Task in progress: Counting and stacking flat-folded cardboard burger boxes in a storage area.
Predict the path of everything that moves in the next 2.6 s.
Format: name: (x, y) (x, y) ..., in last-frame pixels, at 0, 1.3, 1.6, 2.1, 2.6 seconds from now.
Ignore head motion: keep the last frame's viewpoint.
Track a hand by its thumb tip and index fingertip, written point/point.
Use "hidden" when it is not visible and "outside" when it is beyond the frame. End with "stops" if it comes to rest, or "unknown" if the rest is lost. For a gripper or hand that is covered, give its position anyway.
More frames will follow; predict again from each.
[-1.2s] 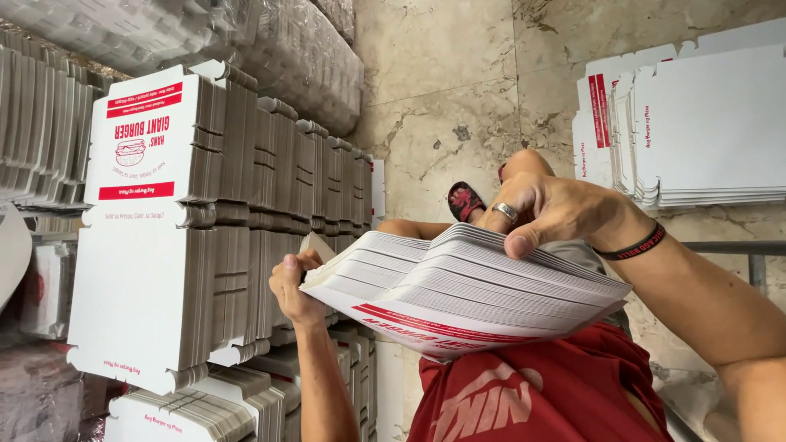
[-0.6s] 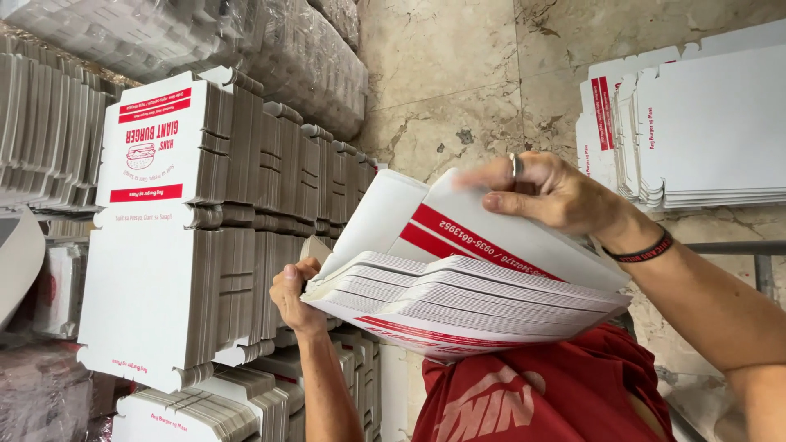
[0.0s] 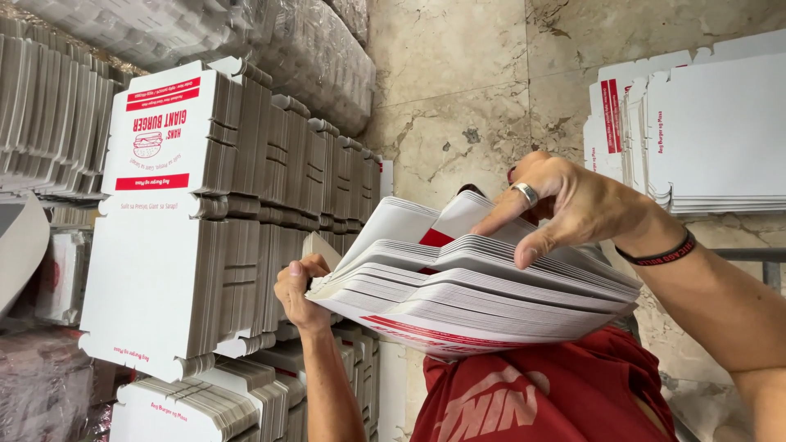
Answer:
right hand: (521, 269)/(479, 238) (506, 238)/(492, 205) (524, 277)/(473, 226) (515, 272)/(469, 232) (506, 250)/(464, 220)

